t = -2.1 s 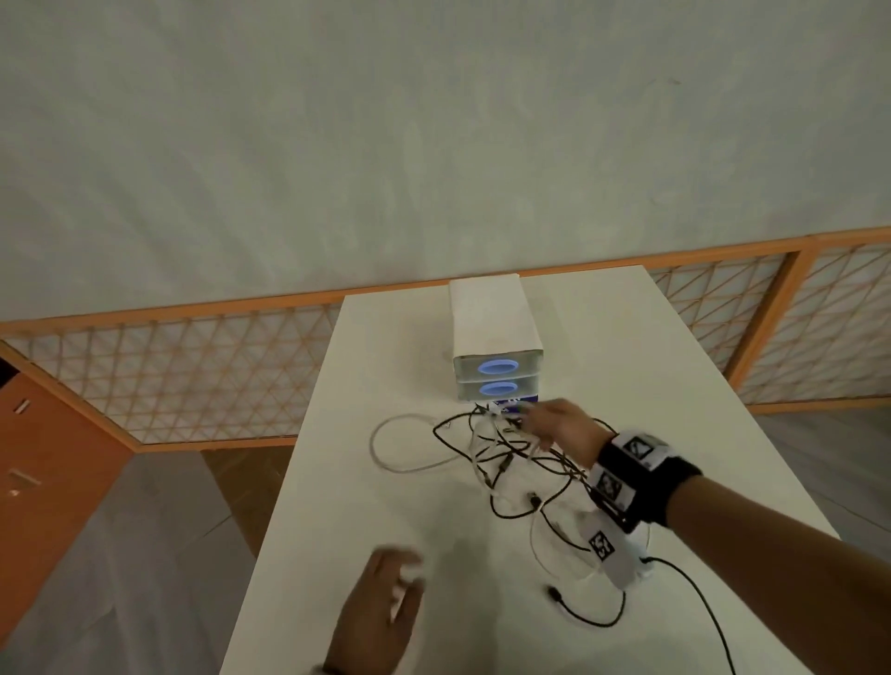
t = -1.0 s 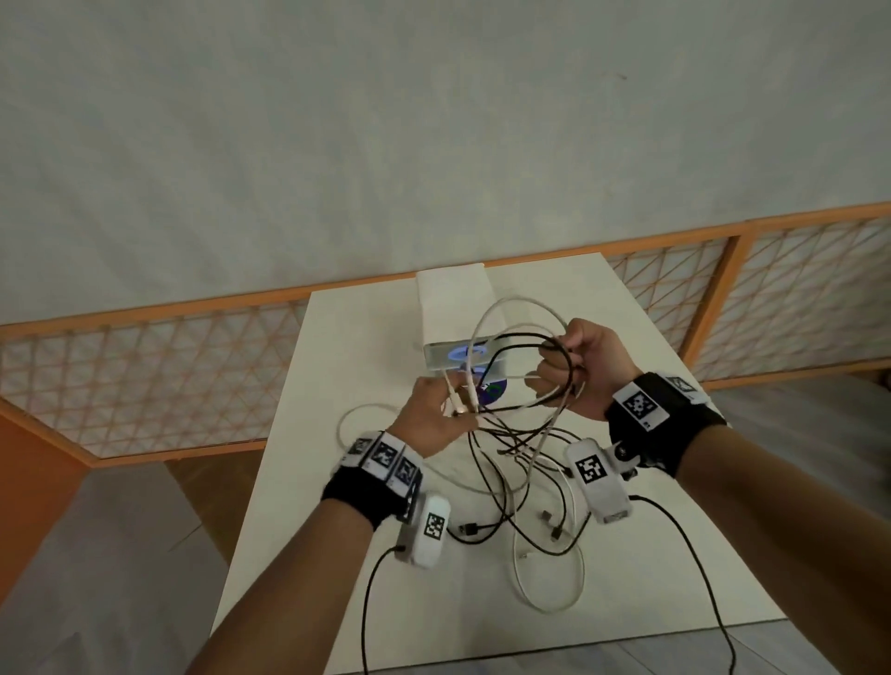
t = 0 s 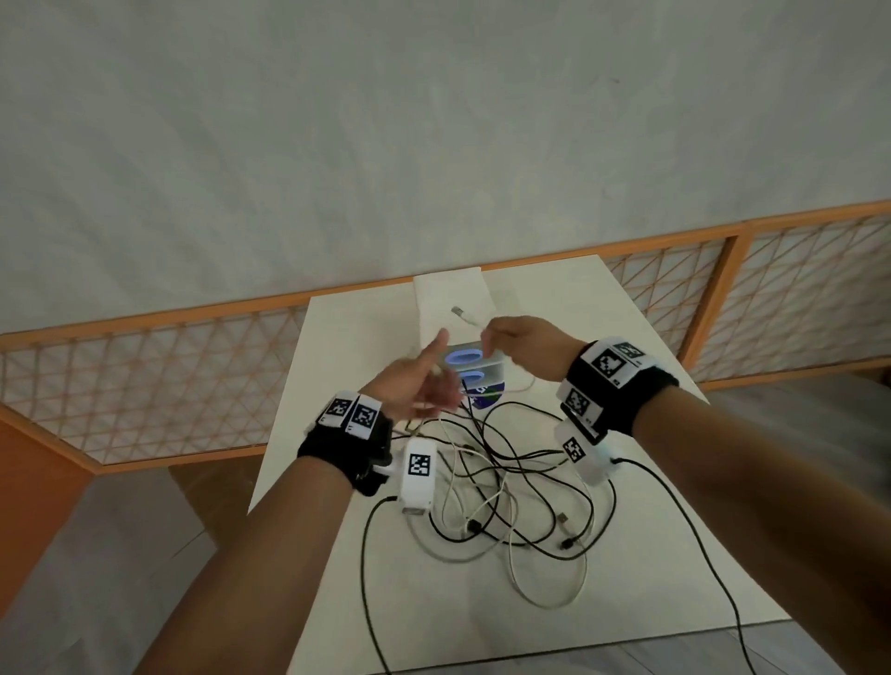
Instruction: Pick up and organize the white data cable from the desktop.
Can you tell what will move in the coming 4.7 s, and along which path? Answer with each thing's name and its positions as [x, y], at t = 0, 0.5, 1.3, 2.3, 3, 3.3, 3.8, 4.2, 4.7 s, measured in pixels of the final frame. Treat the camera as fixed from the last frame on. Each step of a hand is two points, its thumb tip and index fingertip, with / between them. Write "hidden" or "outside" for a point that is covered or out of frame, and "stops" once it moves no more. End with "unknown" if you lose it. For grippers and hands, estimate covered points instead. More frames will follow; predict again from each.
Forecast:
white data cable: [522, 390] [510, 377] [442, 281] [482, 405] [475, 367] [453, 378] [462, 332] [483, 300] [429, 344]
left hand: [450, 332]/[458, 385] [482, 326]/[468, 351] [449, 362]/[442, 344] [390, 356]/[407, 368] [407, 376]/[423, 377] [444, 380]/[459, 389] [373, 269]/[384, 306] [379, 352]/[390, 375] [357, 350]/[361, 359]
right hand: [491, 337]/[487, 358] [476, 338]/[471, 345] [539, 136]/[527, 192] [583, 327]/[604, 291] [538, 381]/[534, 389] [479, 368]/[470, 377] [503, 457]/[498, 469] [550, 240]/[547, 275] [581, 434]/[570, 404]

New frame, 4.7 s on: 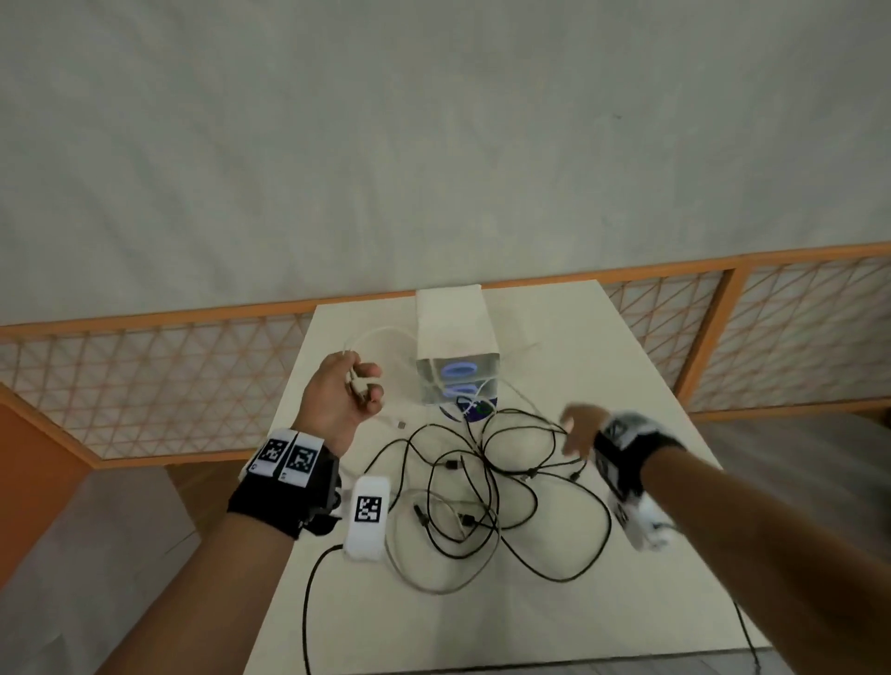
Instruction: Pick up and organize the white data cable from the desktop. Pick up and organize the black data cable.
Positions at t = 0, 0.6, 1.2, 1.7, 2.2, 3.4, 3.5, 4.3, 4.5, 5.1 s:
white data cable: [425, 355] [458, 363] [442, 379] [443, 396] [442, 309] [466, 334] [464, 331] [430, 304] [498, 299] [432, 371]
black data cable: [536, 480] [534, 456] [505, 415] [477, 381] [492, 290] [487, 309] [488, 306] [452, 326] [517, 267] [461, 352]
left hand: [353, 354]/[356, 363] [415, 387]/[417, 399] [416, 376]/[424, 386] [436, 355]/[439, 380] [361, 260]/[368, 286] [384, 248]/[388, 278] [381, 255]/[387, 283] [320, 236]/[328, 257] [379, 308]/[382, 331] [378, 332]/[377, 364]
right hand: [565, 450]/[557, 420] [550, 509]/[540, 499] [471, 347]/[460, 347] [451, 391]/[459, 383] [536, 387]/[537, 423] [529, 414]/[540, 428] [528, 397]/[548, 402] [583, 438]/[596, 468] [637, 308]/[633, 339] [521, 441]/[520, 389]

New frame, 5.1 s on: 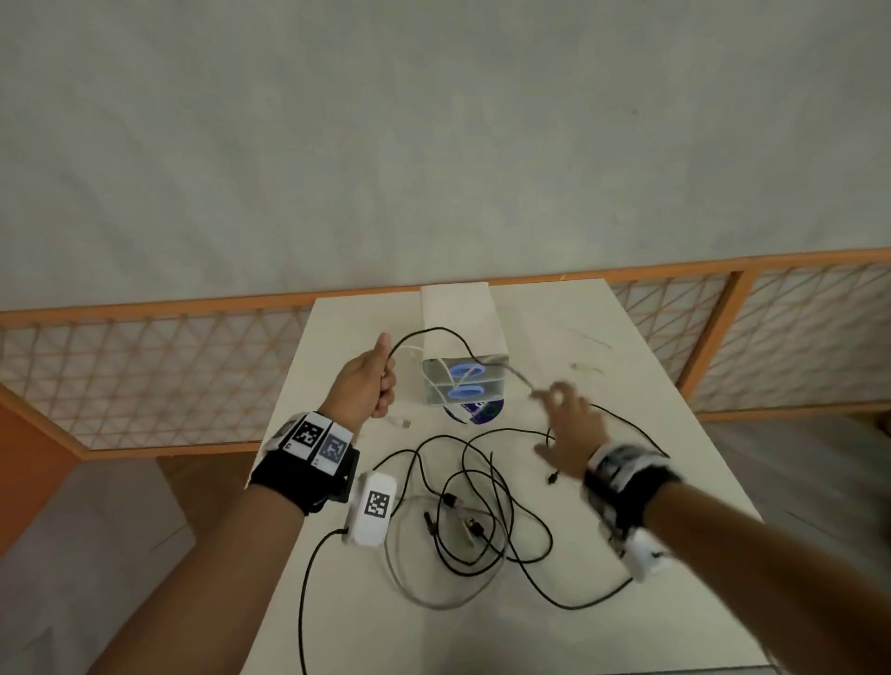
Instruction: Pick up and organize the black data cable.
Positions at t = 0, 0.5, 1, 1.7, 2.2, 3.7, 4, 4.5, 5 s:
white data cable: [445, 376] [466, 395] [465, 388] [531, 350] [570, 359] [441, 324] [483, 291] [517, 236] [472, 391]
black data cable: [487, 362] [540, 418] [531, 413] [477, 338] [491, 357] [456, 324] [472, 268] [512, 149] [527, 410]
second black data cable: [443, 473] [443, 473] [444, 478] [465, 409] [484, 410] [447, 342] [481, 318] [522, 205] [494, 451]
left hand: [389, 334]/[388, 368] [390, 352]/[381, 380] [398, 359]/[401, 383] [430, 384]/[433, 388] [462, 394]/[486, 394] [352, 252]/[356, 250] [369, 318]/[378, 314] [381, 351]/[391, 345] [409, 364]/[411, 360]
right hand: [534, 449]/[532, 394] [517, 534]/[506, 519] [483, 508]/[477, 493] [484, 359]/[477, 365] [469, 385]/[477, 388] [486, 451]/[486, 470] [530, 356]/[541, 383] [615, 165]/[616, 162] [570, 466]/[563, 461]

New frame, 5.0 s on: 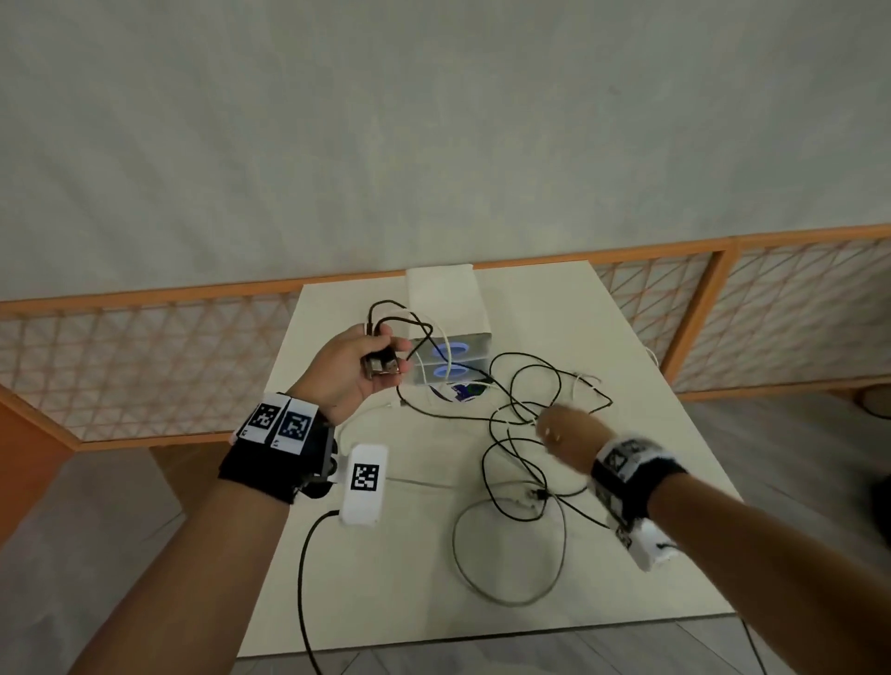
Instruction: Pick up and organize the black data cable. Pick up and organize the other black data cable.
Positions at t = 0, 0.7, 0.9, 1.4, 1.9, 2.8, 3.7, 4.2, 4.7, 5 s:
white data cable: [448, 362] [441, 370] [437, 370] [431, 356] [442, 354] [442, 358] [437, 376] [452, 379] [441, 376] [447, 392]
black data cable: [501, 379] [507, 385] [506, 384] [498, 384] [504, 382] [484, 404] [501, 395] [469, 403] [474, 410] [472, 413]
second black data cable: [466, 415] [472, 412] [464, 414] [457, 411] [470, 411] [464, 413] [461, 426] [462, 417] [467, 424] [472, 434]
third black data cable: [518, 480] [518, 480] [504, 484] [489, 453] [503, 451] [485, 452] [490, 465] [481, 342] [498, 280] [455, 431]
gray data cable: [504, 543] [504, 543] [468, 552] [483, 515] [504, 519] [478, 444] [470, 480] [489, 439] [416, 467] [416, 467]
left hand: [388, 337]/[389, 333] [382, 341]/[385, 338] [380, 347]/[383, 343] [381, 342]/[384, 340] [395, 340]/[396, 337] [389, 343]/[391, 341] [388, 357]/[389, 356] [404, 352]/[410, 360] [390, 359]/[396, 366] [399, 368]/[407, 374]
right hand: [548, 436]/[542, 432] [518, 512]/[514, 484] [495, 520]/[492, 504] [510, 431]/[515, 418] [546, 431]/[556, 433] [522, 354]/[512, 353] [509, 491]/[502, 490] [480, 334]/[476, 343] [499, 181]/[484, 191] [439, 341]/[433, 358]

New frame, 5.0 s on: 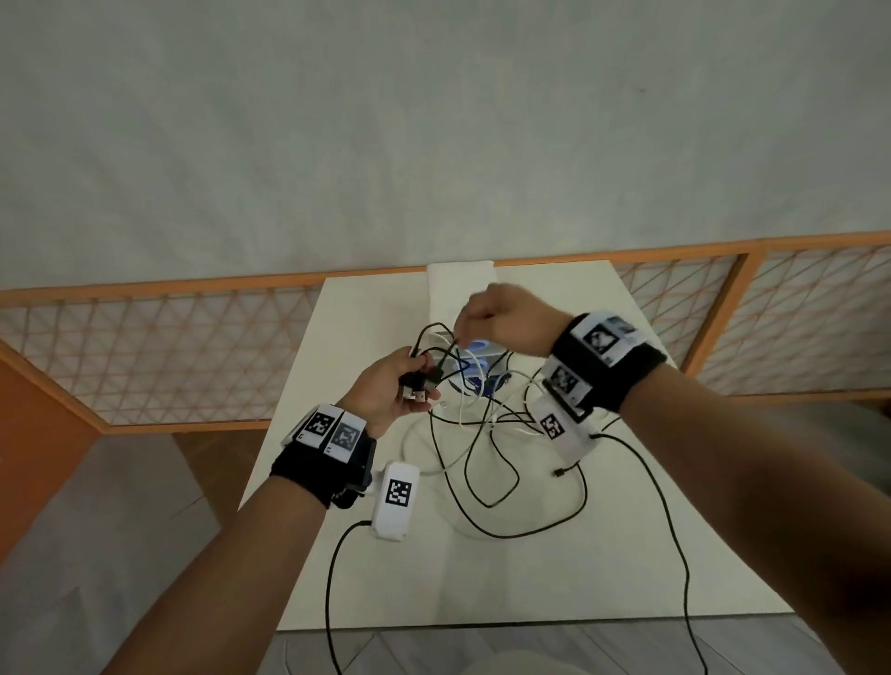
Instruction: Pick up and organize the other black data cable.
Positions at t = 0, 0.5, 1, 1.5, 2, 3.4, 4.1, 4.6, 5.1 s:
white data cable: [471, 383] [466, 390] [459, 324] [452, 336] [469, 377] [476, 376] [481, 334] [484, 307] [509, 292]
black data cable: [494, 404] [494, 404] [485, 387] [476, 384] [508, 384] [480, 410] [494, 412] [485, 285] [509, 274]
second black data cable: [494, 425] [487, 421] [492, 415] [490, 411] [494, 410] [493, 429] [493, 435] [477, 311] [487, 299]
third black data cable: [480, 418] [480, 426] [493, 240] [490, 281] [467, 436] [470, 434] [493, 464] [494, 284] [519, 266]
gray data cable: [445, 452] [445, 452] [445, 452] [445, 452] [445, 452] [456, 305] [475, 362] [535, 283] [562, 252]
left hand: [424, 358]/[432, 364] [425, 320]/[428, 340] [399, 280]/[399, 303] [400, 299]/[402, 320] [399, 313]/[399, 336] [431, 352]/[437, 372] [450, 342]/[457, 358] [363, 294]/[363, 312] [419, 324]/[420, 346]
right hand: [465, 331]/[459, 348] [461, 348]/[462, 346] [568, 279]/[568, 303] [512, 387]/[549, 381] [445, 536]/[433, 489] [486, 309]/[473, 320] [462, 380]/[448, 368] [591, 340]/[587, 361] [577, 348]/[619, 294]

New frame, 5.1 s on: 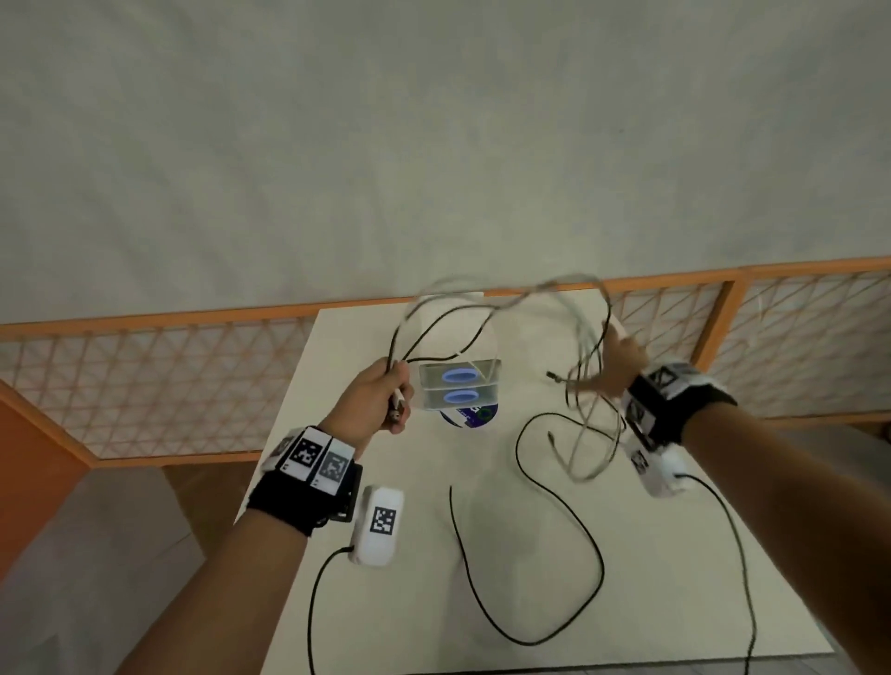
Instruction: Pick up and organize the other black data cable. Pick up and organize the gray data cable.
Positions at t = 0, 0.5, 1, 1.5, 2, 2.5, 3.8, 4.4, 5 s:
white data cable: [494, 327] [464, 361] [476, 354] [581, 298] [522, 353] [520, 386] [501, 321] [520, 319] [523, 399]
black data cable: [494, 309] [468, 370] [483, 367] [542, 348] [510, 407] [510, 413] [493, 335] [520, 331] [523, 406]
second black data cable: [473, 334] [472, 378] [483, 371] [536, 359] [524, 427] [517, 434] [493, 342] [520, 334] [523, 409]
third black data cable: [501, 303] [470, 370] [483, 367] [542, 352] [510, 414] [510, 420] [496, 335] [520, 331] [523, 406]
gray data cable: [536, 295] [471, 363] [483, 362] [556, 363] [536, 424] [524, 398] [503, 331] [526, 326] [525, 405]
left hand: [405, 361]/[406, 382] [430, 361]/[430, 381] [303, 316]/[307, 330] [378, 352]/[378, 370] [410, 354]/[415, 374] [504, 381]/[506, 377] [462, 308]/[462, 325] [350, 313]/[350, 337] [394, 344]/[387, 370]
right hand: [564, 380]/[604, 326] [474, 400]/[472, 395] [658, 407]/[671, 420] [723, 200]/[722, 204] [574, 380]/[583, 385] [531, 406]/[501, 387] [482, 386]/[464, 357] [722, 332]/[720, 342] [645, 470]/[653, 391]

